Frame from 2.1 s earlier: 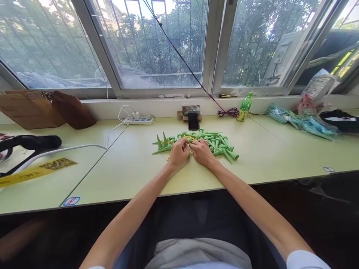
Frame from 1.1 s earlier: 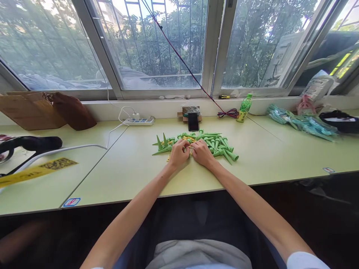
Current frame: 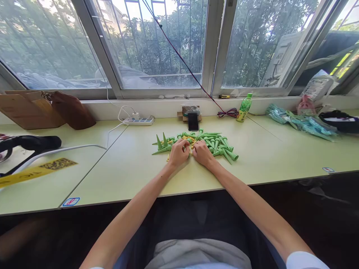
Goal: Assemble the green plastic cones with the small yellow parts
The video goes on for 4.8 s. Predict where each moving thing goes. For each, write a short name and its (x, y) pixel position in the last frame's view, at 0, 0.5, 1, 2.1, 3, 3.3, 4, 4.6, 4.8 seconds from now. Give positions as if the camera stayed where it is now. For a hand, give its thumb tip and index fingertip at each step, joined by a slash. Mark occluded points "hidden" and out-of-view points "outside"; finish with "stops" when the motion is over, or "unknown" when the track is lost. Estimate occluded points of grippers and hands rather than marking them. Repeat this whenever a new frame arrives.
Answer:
left hand: (187, 146)/(190, 147) (187, 147)/(190, 147) (187, 147)/(190, 148) (194, 146)/(192, 149) (191, 144)/(191, 148) (191, 143)/(189, 149) (187, 146)/(189, 143) (192, 151)/(193, 147) (192, 152)/(193, 151)
right hand: (194, 148)/(193, 151) (193, 148)/(190, 147) (192, 148)/(190, 149) (193, 142)/(195, 143) (193, 140)/(195, 144) (194, 139)/(196, 144) stops

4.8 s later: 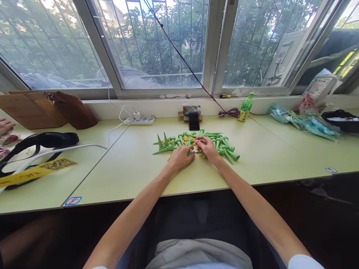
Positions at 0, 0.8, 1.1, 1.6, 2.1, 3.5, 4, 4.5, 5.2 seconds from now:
green plastic cone: (190, 152) (184, 143) (184, 143) (184, 143) stops
left hand: (193, 152)/(194, 151) (191, 144)/(189, 139) (190, 145)/(188, 136) (190, 145)/(189, 138) (190, 145)/(190, 138) (190, 142)/(191, 139) (190, 143)/(192, 140) stops

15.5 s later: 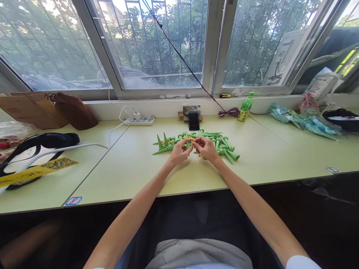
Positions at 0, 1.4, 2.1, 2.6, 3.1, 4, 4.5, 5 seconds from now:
green plastic cone: (188, 145) (189, 145) (192, 147) (181, 146) (143, 136) (154, 142) stops
left hand: (194, 147)/(194, 141) (194, 150)/(194, 137) (194, 149)/(191, 152) (185, 148)/(182, 150) (151, 137)/(150, 141) (160, 145)/(158, 148) (158, 145)/(153, 140) (177, 144)/(176, 148)
right hand: (192, 143)/(195, 144) (198, 137)/(198, 141) (196, 137)/(196, 144) (199, 137)/(194, 147) (198, 138)/(195, 148) (197, 138)/(195, 148) (197, 139)/(196, 148) (193, 143)/(196, 150)

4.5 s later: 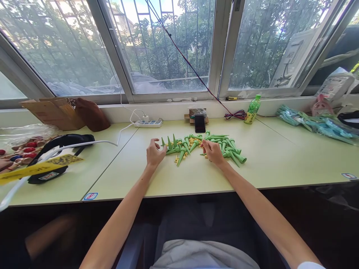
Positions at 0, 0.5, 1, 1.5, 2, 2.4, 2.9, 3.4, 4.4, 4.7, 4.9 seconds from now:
green plastic cone: (181, 157) (180, 153) (180, 149) (184, 151) (183, 149) (182, 150) (182, 147) (184, 149) (176, 146) (177, 147) (180, 147)
left hand: (165, 146)/(160, 141) (184, 146)/(183, 149) (184, 148)/(183, 151) (188, 151)/(187, 150) (188, 148)/(186, 146) (185, 141)/(183, 140) (189, 143)/(184, 139) (186, 141)/(183, 139) (178, 138)/(177, 136) (178, 140)/(177, 138) (181, 141)/(180, 139)
right hand: (203, 140)/(201, 149) (199, 145)/(202, 152) (199, 146)/(202, 153) (199, 146)/(202, 153) (199, 146)/(202, 152) (199, 146)/(202, 153) (199, 146)/(202, 153) (200, 147)/(200, 151) (179, 172)/(173, 165) (183, 163)/(180, 162) (187, 159)/(184, 161)

